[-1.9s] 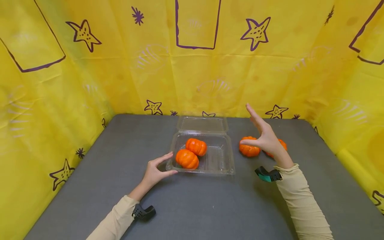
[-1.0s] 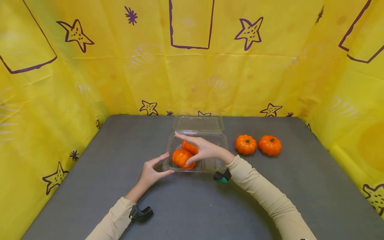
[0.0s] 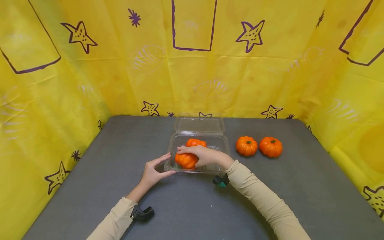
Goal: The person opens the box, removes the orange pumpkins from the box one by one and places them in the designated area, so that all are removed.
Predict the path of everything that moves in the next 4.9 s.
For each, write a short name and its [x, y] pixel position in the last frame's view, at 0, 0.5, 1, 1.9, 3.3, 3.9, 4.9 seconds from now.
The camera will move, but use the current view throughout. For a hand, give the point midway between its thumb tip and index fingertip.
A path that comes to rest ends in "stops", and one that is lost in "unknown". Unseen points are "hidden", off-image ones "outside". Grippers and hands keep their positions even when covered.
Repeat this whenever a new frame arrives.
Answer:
small orange pumpkin: [186, 159] [185, 157] [187, 155] [191, 153] [221, 155] [230, 158] [236, 161]
right hand: [184, 161] [185, 159] [188, 155] [194, 154] [226, 155] [235, 160] [240, 159]

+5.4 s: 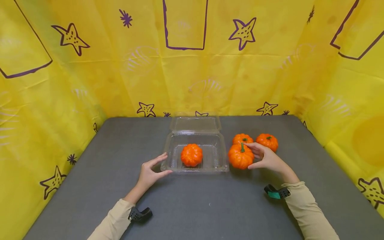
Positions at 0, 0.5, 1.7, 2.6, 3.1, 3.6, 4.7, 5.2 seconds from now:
small orange pumpkin: [241, 157] [243, 159] [248, 163] stops
right hand: [246, 157] [248, 159] [253, 162] [248, 146] [227, 144] [208, 145] [194, 156] [195, 155]

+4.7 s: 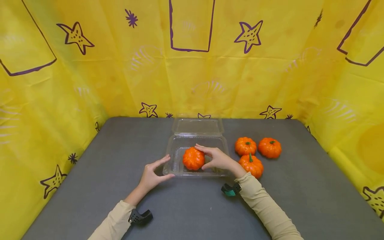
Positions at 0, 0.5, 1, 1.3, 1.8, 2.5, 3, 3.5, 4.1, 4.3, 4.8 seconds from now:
small orange pumpkin: [194, 159] [195, 156] [196, 160] [196, 159] [197, 156] [198, 152] [200, 150] [211, 148] [233, 150] [241, 153] [262, 158]
right hand: [197, 159] [197, 157] [198, 157] [195, 154] [199, 155] [200, 150] [205, 146] [217, 145] [240, 150] [248, 154] [271, 158]

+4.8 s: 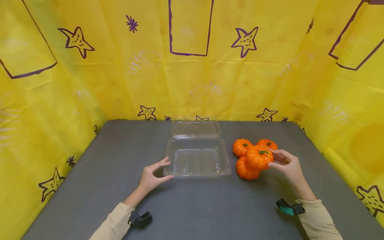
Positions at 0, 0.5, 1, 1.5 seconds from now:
small orange pumpkin: [259, 158] [266, 158] [276, 160] [277, 165]
right hand: [268, 158] [276, 159] [287, 162] [287, 167]

